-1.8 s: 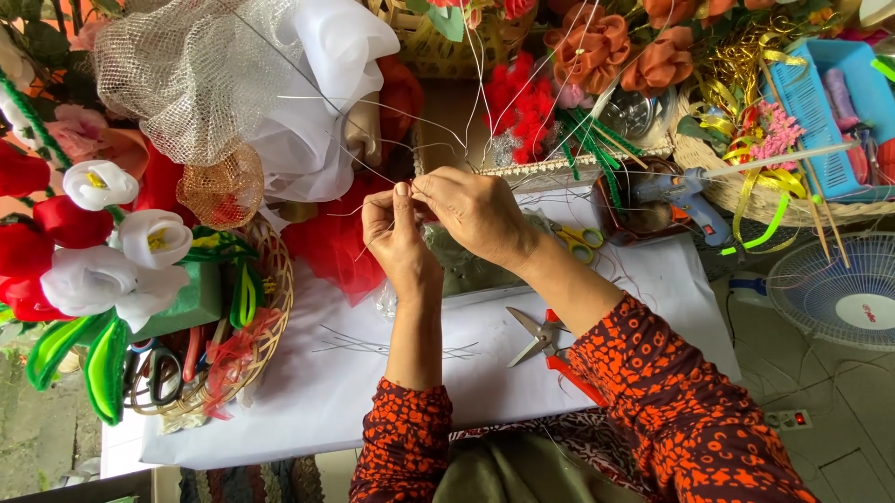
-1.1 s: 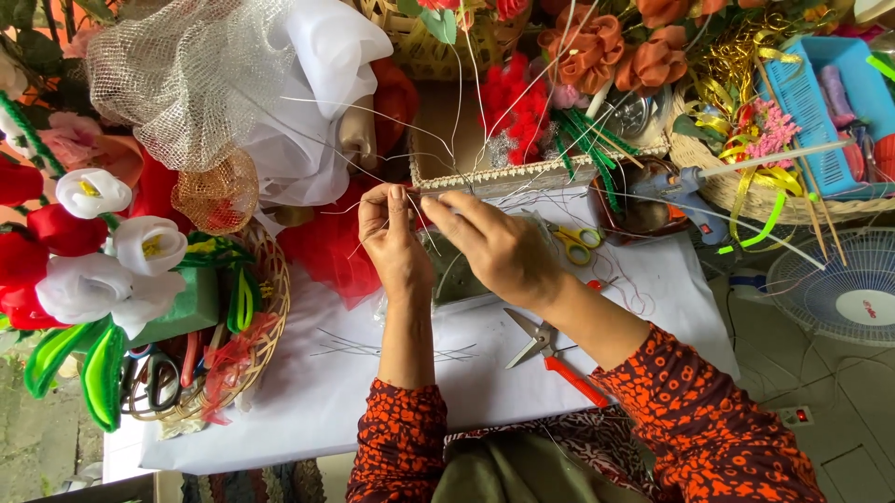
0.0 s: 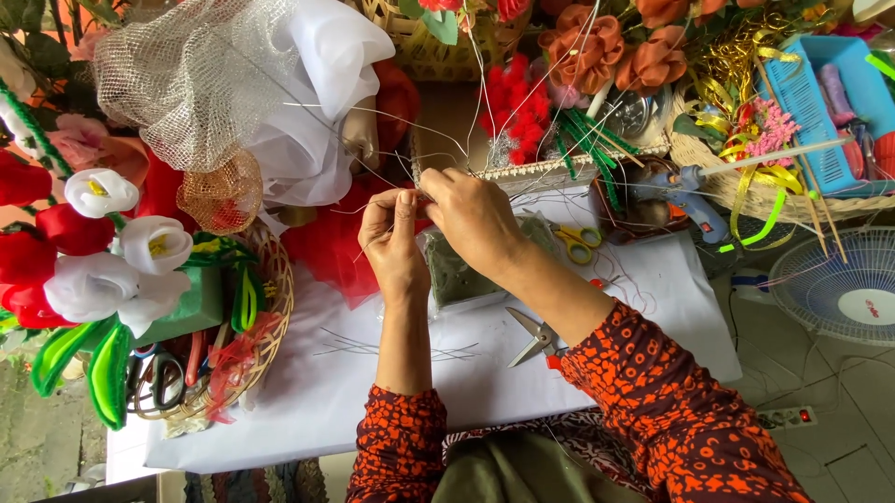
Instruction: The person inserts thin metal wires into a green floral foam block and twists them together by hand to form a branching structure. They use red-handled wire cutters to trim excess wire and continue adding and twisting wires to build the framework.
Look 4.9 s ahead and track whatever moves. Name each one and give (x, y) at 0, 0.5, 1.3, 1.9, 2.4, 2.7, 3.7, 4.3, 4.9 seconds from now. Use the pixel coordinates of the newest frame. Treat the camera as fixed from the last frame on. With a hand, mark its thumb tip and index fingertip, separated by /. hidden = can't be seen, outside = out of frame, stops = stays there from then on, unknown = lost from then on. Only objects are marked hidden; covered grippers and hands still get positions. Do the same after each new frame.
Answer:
left hand: (409, 191)/(416, 194) (410, 195)/(415, 200) (397, 198)/(406, 215) (396, 192)/(404, 215) (387, 199)/(406, 192) (396, 212)/(413, 196) (383, 195)/(397, 184) (399, 199)/(396, 177) (394, 199)/(400, 185)
right hand: (432, 207)/(430, 198) (442, 202)/(432, 205) (416, 208)/(411, 196) (414, 204)/(405, 192) (415, 195)/(416, 192) (410, 196)/(415, 199) (422, 208)/(424, 172) (452, 216)/(440, 201) (416, 188)/(412, 178)

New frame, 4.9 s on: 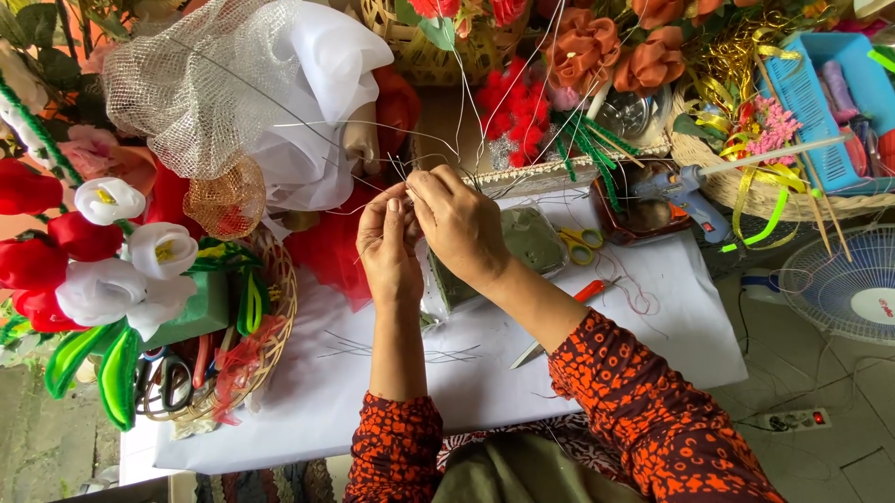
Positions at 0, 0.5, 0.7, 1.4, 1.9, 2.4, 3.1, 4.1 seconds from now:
branching bunch of thin metal wires: (417, 184) (411, 179) (408, 180) (401, 185) (401, 185) (400, 182) (390, 180) (403, 179)
left hand: (393, 203)/(399, 189) (387, 183)/(395, 174) (379, 192)/(387, 172) (393, 200)/(394, 191) (392, 199)/(394, 197) (375, 191)/(390, 185) (386, 204)/(406, 217) (381, 203)/(393, 193)
right hand: (414, 192)/(409, 182) (415, 183)/(405, 178) (416, 187)/(407, 179) (409, 194)/(382, 182) (406, 198)/(387, 190) (402, 210)/(387, 187) (362, 187)/(371, 182) (397, 165)/(402, 157)

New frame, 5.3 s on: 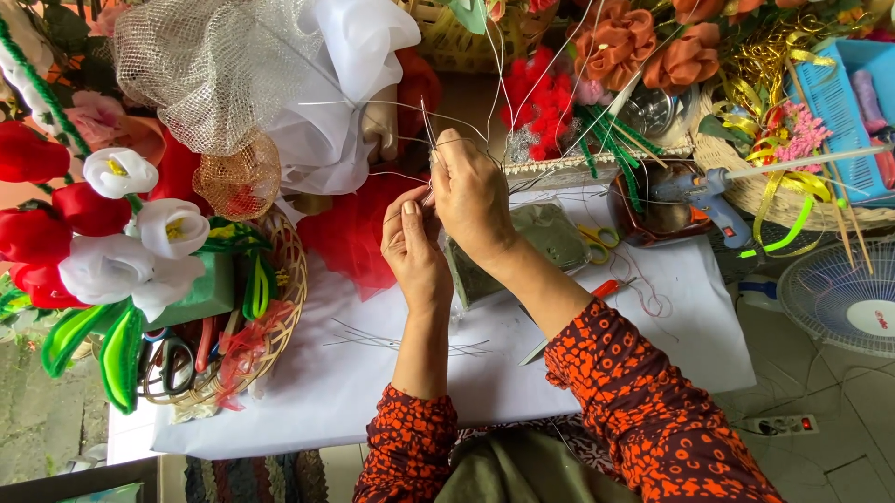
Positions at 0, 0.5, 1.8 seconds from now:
left hand: (404, 202)/(421, 190) (417, 196)/(419, 177) (429, 190)/(410, 164)
right hand: (435, 154)/(438, 161) (433, 161)/(440, 161) (410, 163)/(425, 171)

